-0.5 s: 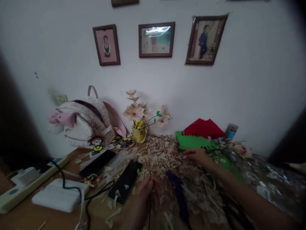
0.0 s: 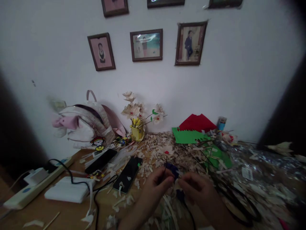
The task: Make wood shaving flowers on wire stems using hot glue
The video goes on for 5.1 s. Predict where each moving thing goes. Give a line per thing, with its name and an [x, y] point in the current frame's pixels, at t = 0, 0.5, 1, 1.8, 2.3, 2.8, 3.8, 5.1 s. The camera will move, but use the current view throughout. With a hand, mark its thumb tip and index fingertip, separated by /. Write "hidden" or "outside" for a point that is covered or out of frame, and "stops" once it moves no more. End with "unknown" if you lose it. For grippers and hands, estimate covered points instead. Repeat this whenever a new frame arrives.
brown wire stem with wood shaving flower: [164, 178] [163, 182] [164, 182] [160, 179] [162, 182] [172, 193] [172, 190] [163, 182]
small wood shaving petal: [177, 183] [173, 186] [173, 185] [170, 183] [171, 184] hidden hidden hidden
left hand: [176, 178]/[172, 181] [171, 183]/[167, 190] [172, 182]/[168, 187] [170, 179]/[165, 184] [171, 185]/[168, 187] [164, 197]/[171, 204] [163, 192]/[170, 200] [157, 185]/[166, 192]
right hand: [179, 179]/[183, 188] [172, 189]/[172, 190] [171, 187]/[171, 191] [172, 186]/[173, 196] [171, 187]/[170, 192] [169, 173]/[170, 178] [171, 173]/[170, 169] [170, 163]/[166, 162]

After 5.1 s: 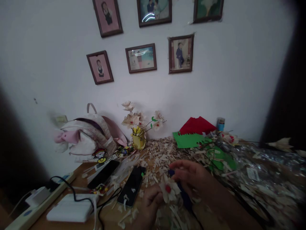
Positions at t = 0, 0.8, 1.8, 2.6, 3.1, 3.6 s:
brown wire stem with wood shaving flower: [167, 190] [169, 189] [154, 187] [153, 190] [153, 188] hidden
left hand: [162, 194]/[172, 201] [162, 194]/[169, 202] [163, 179]/[153, 184] [164, 181]/[154, 186] [164, 183]/[153, 186] unknown
right hand: [172, 170]/[169, 169] [175, 171]/[177, 170] [168, 174]/[166, 174] [165, 183]/[165, 184] [166, 180]/[168, 176] [166, 178]/[167, 173]

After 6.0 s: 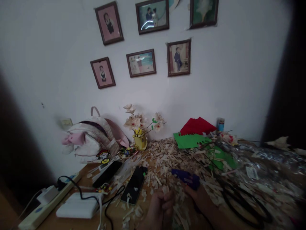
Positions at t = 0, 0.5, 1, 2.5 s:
left hand: [169, 198]/[166, 201] [165, 192]/[162, 195] [166, 196]/[165, 199] [168, 195]/[166, 199]

